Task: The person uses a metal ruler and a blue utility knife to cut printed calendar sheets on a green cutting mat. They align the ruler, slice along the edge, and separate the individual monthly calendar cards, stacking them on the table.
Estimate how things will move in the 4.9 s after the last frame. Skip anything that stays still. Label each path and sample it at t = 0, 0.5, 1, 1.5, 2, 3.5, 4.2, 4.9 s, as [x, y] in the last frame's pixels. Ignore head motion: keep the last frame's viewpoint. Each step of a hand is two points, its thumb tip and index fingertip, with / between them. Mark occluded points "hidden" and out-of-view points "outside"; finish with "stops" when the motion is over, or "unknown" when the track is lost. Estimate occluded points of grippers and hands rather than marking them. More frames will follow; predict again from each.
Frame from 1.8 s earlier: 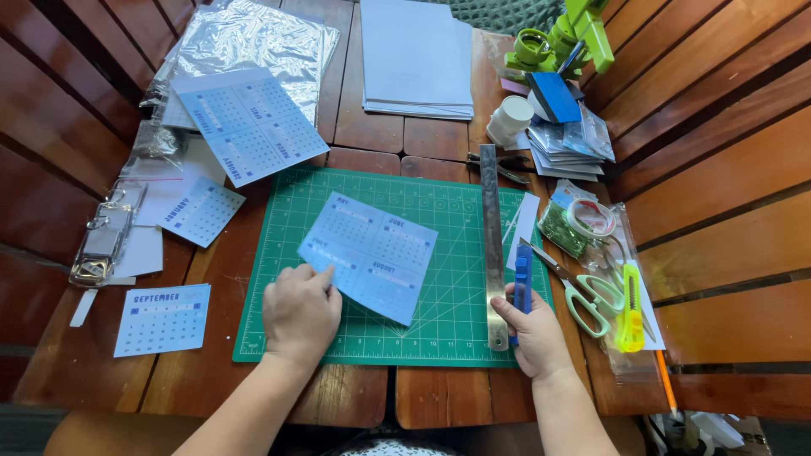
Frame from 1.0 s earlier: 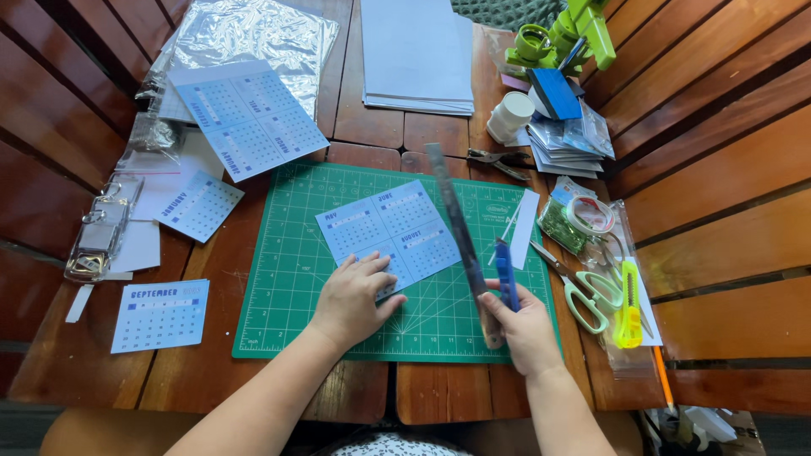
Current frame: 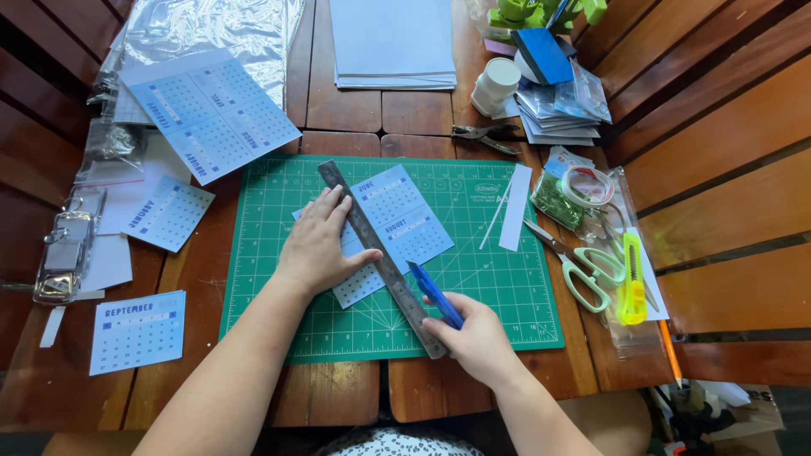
blue utility knife: [436, 296] [441, 307] [442, 309] [444, 307] [442, 308] [443, 307] [442, 307] [459, 275]
left hand: [383, 255]/[348, 195] [383, 258]/[348, 195] [384, 258]/[349, 195] [382, 257]/[350, 195] [383, 259]/[350, 195] [383, 258]/[349, 197] [383, 259]/[349, 196] [396, 286]/[347, 190]
right hand: [424, 319]/[421, 299] [432, 334]/[428, 326] [432, 334]/[427, 325] [434, 334]/[433, 332] [433, 335]/[432, 334] [433, 335]/[432, 334] [433, 335]/[431, 333] [447, 295]/[448, 289]

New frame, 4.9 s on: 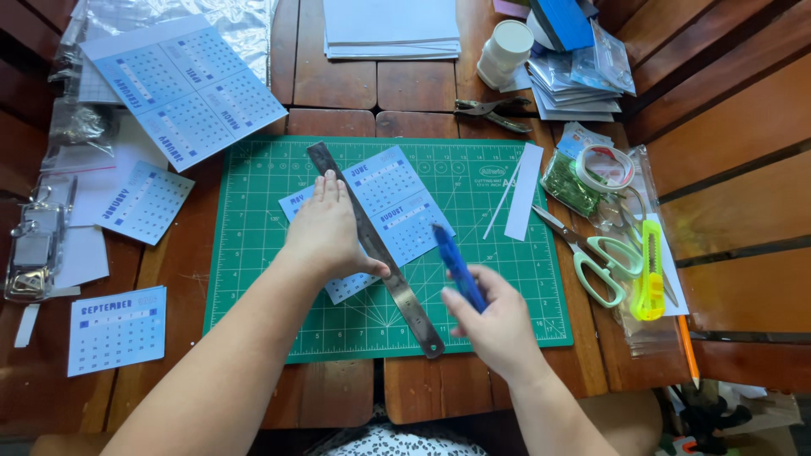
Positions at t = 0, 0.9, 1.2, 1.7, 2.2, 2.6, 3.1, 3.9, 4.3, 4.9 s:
metal ruler: [376, 250] [355, 257] [349, 262] [335, 266] [346, 262] [351, 259] [354, 259] [360, 256] [361, 257] [362, 275]
blue utility knife: [459, 270] [353, 190] [350, 190] [345, 186] [353, 198] [369, 221] [384, 248] [408, 288] [449, 300] hidden
blue calendar sheet with May: [370, 222] [364, 222] [363, 223] [356, 225] [360, 224] [362, 220] [365, 221] [368, 223] [347, 276] [338, 239]
left hand: [391, 280]/[337, 175] [380, 271]/[337, 183] [380, 262]/[338, 184] [346, 236]/[334, 182] [366, 259]/[336, 183] [379, 268]/[337, 183] [390, 271]/[337, 184] [393, 278]/[338, 175] [391, 278]/[335, 174] [343, 238]/[283, 194]
right hand: [445, 292]/[446, 284] [367, 201]/[359, 176] [367, 198]/[356, 175] [365, 193]/[351, 176] [373, 208]/[356, 189] [390, 232]/[373, 212] [412, 258]/[389, 235] [430, 308]/[418, 280] [458, 310]/[445, 281] [419, 217]/[439, 181]

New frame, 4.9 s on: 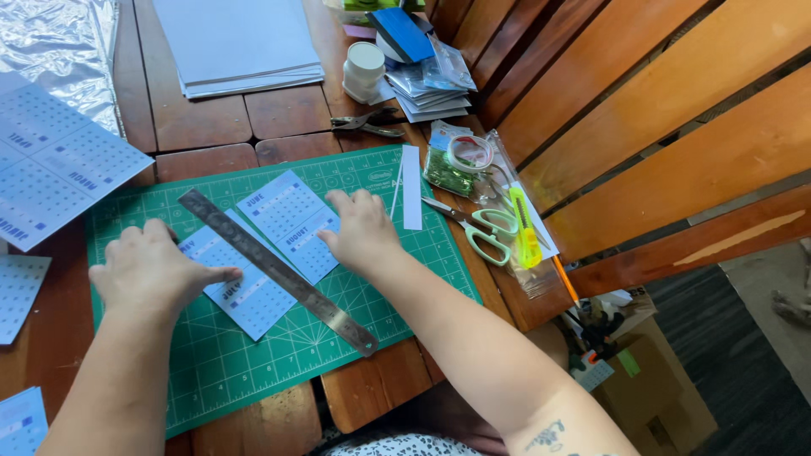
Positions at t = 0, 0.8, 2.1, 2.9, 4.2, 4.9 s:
metal ruler: [278, 271] [278, 271] [278, 271] [278, 271] [247, 261] [224, 252]
blue calendar sheet with May: [241, 276] [226, 277] [230, 260] [227, 304] [161, 296] [204, 300]
June–August calendar strip: [297, 225] [297, 228] [270, 242] hidden hidden hidden
left hand: [246, 272]/[166, 245] [206, 279]/[166, 250] [210, 259]/[182, 252] [172, 318]/[117, 284] [123, 330]/[65, 300] [156, 330]/[101, 285]
right hand: [319, 233]/[330, 196] [303, 234]/[318, 187] [282, 242]/[279, 219] [261, 302]/[271, 283] [309, 291]/[289, 280] [270, 280]/[261, 229]

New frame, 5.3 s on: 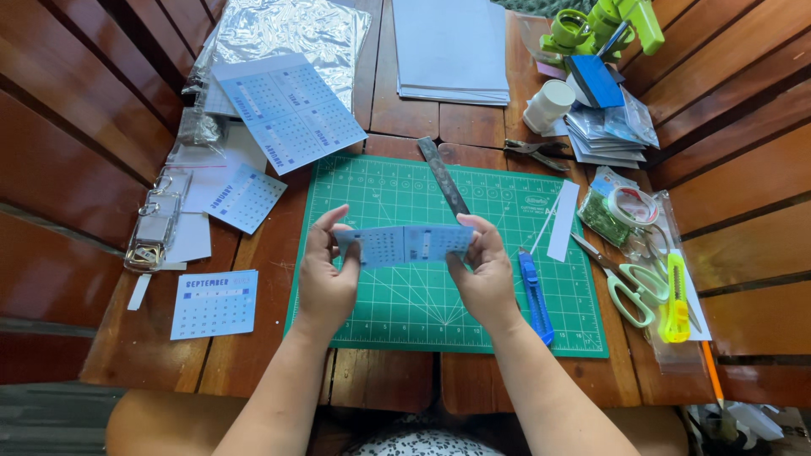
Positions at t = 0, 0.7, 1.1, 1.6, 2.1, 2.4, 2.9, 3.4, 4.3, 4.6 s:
metal ruler: [459, 209] [459, 209] [459, 209] [459, 209] [459, 209] [475, 221] [480, 228] [478, 213] [435, 250] [443, 247]
left hand: [356, 251]/[346, 209] [363, 246]/[374, 229] [368, 247]/[373, 233] [372, 239]/[367, 221] [372, 237]/[376, 217] [392, 248]/[391, 247] [398, 251]/[390, 245] [386, 242]/[389, 247] [406, 266]/[389, 224] [405, 262]/[390, 227]
right hand: [443, 258]/[457, 215] [451, 248]/[464, 209] [449, 249]/[465, 205] [443, 233]/[457, 185] [438, 225]/[436, 192] [472, 251]/[484, 226] [475, 278]/[491, 262] [469, 285]/[470, 264] [418, 332]/[430, 289] [428, 341]/[435, 302]

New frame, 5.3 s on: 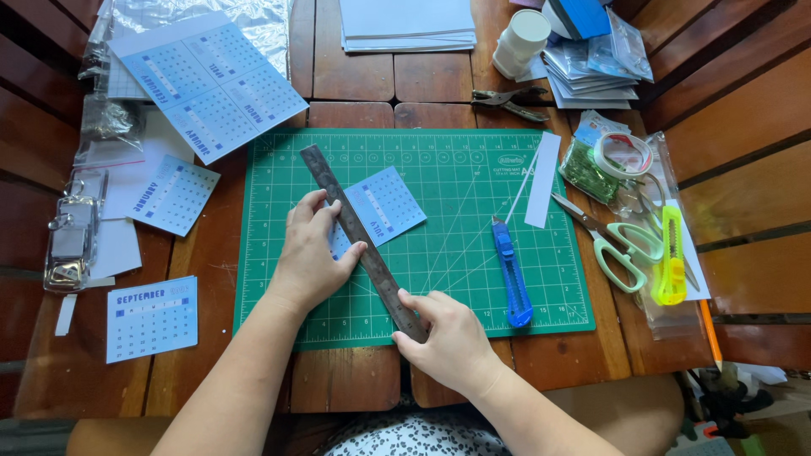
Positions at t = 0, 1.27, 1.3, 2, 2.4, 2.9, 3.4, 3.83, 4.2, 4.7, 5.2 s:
blue utility knife: [512, 272] [512, 272] [512, 272] [512, 272] [512, 272] [512, 272] [512, 272] [509, 265] [459, 226] [364, 194] [352, 203]
blue calendar sheet with May: [367, 215] [367, 216] [368, 216] [368, 213] [369, 213] [369, 213] [362, 213] [364, 212] [365, 213] [349, 209] [364, 190]
right hand: [396, 334]/[399, 292] [397, 331]/[401, 290] [396, 331]/[401, 290] [397, 331]/[400, 290] [397, 330]/[399, 291] [396, 331]/[399, 293] [425, 308]/[443, 269] [500, 273]/[520, 243] [458, 241]/[456, 214] [373, 210]/[364, 183] [366, 212]/[355, 190]

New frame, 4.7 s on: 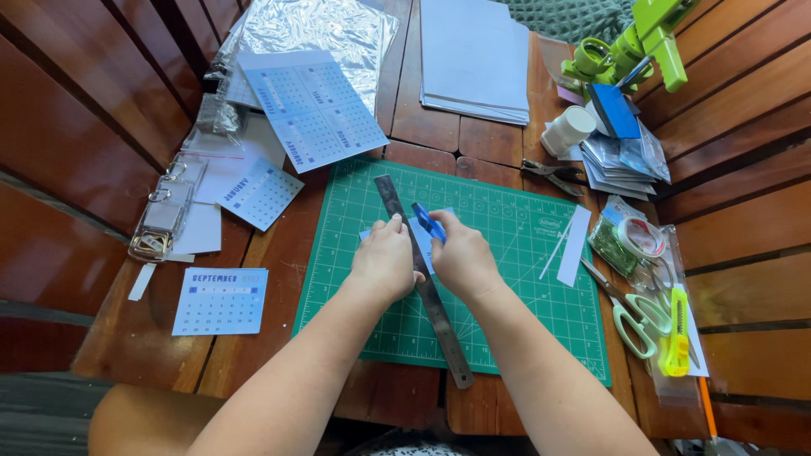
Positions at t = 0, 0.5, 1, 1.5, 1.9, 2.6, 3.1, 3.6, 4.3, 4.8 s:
blue utility knife: [431, 227] [418, 232] [416, 231] [422, 240] [429, 257] [444, 282] [465, 304] [558, 284] hidden hidden
blue calendar sheet with May: [411, 237] [429, 224] [428, 221] [427, 227] [424, 239] [423, 244] [410, 247] [395, 251] [390, 255] [389, 255]
left hand: [418, 281]/[398, 227] [421, 280]/[401, 225] [420, 281]/[401, 227] [419, 277]/[402, 231] [411, 271]/[400, 235] [415, 275]/[400, 235] [419, 279]/[401, 230] [413, 284]/[381, 223] [387, 276]/[369, 227] [402, 259]/[371, 235]
right hand: [434, 242]/[429, 217] [427, 243]/[418, 222] [427, 241]/[413, 224] [430, 252]/[415, 234] [438, 267]/[422, 247] [455, 297]/[436, 272] [471, 320]/[450, 293] [554, 294]/[561, 282] [449, 262]/[449, 207] [449, 261]/[451, 211]

